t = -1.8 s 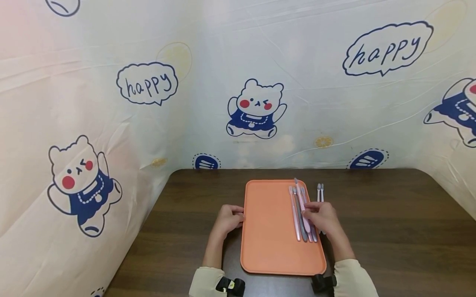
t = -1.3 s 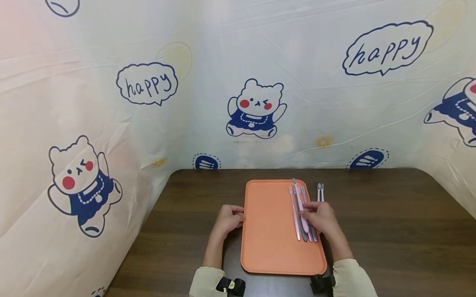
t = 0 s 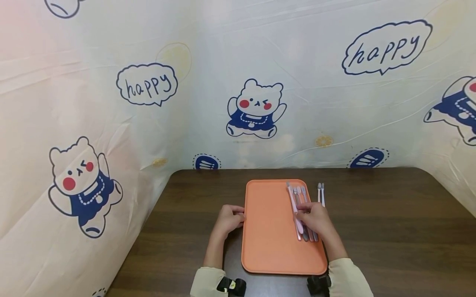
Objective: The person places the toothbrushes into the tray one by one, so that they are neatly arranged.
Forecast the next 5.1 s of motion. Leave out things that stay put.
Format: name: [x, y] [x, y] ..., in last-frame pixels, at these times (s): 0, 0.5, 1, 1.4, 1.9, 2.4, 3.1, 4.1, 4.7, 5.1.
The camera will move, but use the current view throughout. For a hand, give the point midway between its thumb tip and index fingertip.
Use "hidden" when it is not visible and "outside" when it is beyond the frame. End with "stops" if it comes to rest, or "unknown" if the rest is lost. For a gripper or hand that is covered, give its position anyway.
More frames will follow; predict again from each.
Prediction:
right hand: [290, 212] [290, 212] [292, 208] [295, 206] [299, 203] [307, 203] [316, 205] [320, 211] stops

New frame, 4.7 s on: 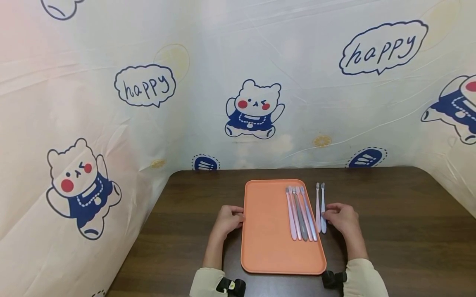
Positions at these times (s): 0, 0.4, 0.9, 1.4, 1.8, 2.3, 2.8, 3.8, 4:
light blue toothbrush: [323, 208] [324, 209] [325, 210] [324, 211] [324, 210] [322, 204] [318, 203] [311, 201] [310, 201]
right hand: [319, 212] [320, 212] [319, 214] [320, 215] [320, 214] [318, 208] [314, 206] [307, 204] [305, 204]

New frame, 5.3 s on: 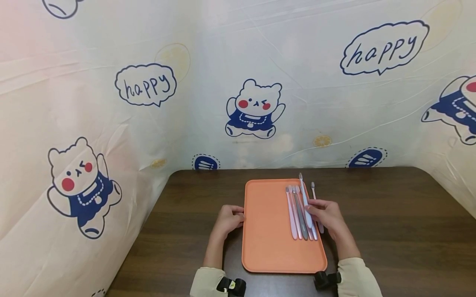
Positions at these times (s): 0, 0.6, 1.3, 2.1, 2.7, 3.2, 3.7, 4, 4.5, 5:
light blue toothbrush: [306, 201] [303, 201] [298, 203] [294, 205] [288, 207] [287, 209] stops
right hand: [300, 204] [299, 205] [293, 206] [288, 208] [282, 211] [282, 212] [286, 208] [289, 206] [294, 204] [300, 201]

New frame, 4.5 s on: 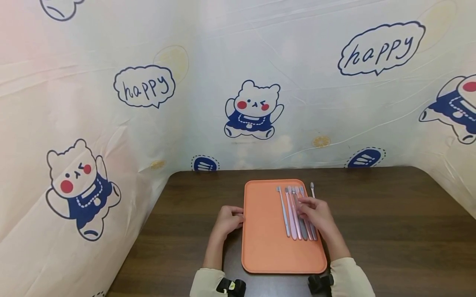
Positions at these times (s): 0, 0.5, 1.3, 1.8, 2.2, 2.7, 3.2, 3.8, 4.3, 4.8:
pink toothbrush: [314, 198] [314, 198] [314, 198] [314, 198] [314, 198] [316, 209] [317, 209] stops
right hand: [293, 204] [299, 202] [311, 204] [314, 207] [314, 209] [314, 210] [313, 211] stops

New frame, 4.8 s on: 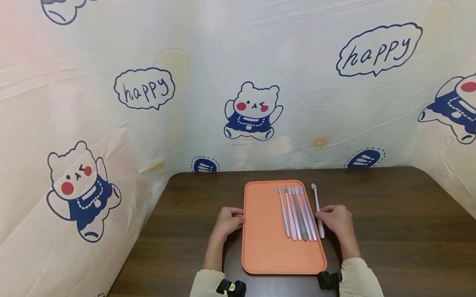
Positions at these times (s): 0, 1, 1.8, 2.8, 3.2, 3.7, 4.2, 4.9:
pink toothbrush: [318, 211] [314, 209] [312, 206] [306, 205] [304, 205] [303, 206] [300, 206] [296, 207]
right hand: [313, 215] [309, 212] [307, 209] [301, 208] [299, 208] [298, 208] [295, 208] [292, 209]

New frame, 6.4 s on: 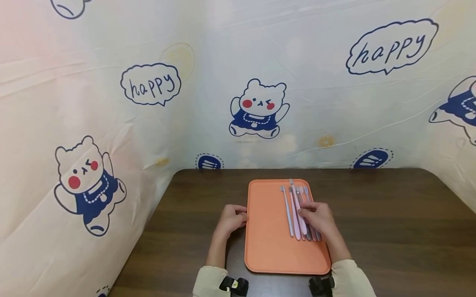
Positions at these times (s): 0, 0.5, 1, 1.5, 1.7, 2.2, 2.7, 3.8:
pink toothbrush: [297, 207] [296, 208] [293, 208] [289, 209] [288, 209] [288, 210] [286, 210] [285, 213]
right hand: [293, 209] [291, 210] [287, 210] [284, 211] [283, 211] [282, 212] [281, 211] [288, 205]

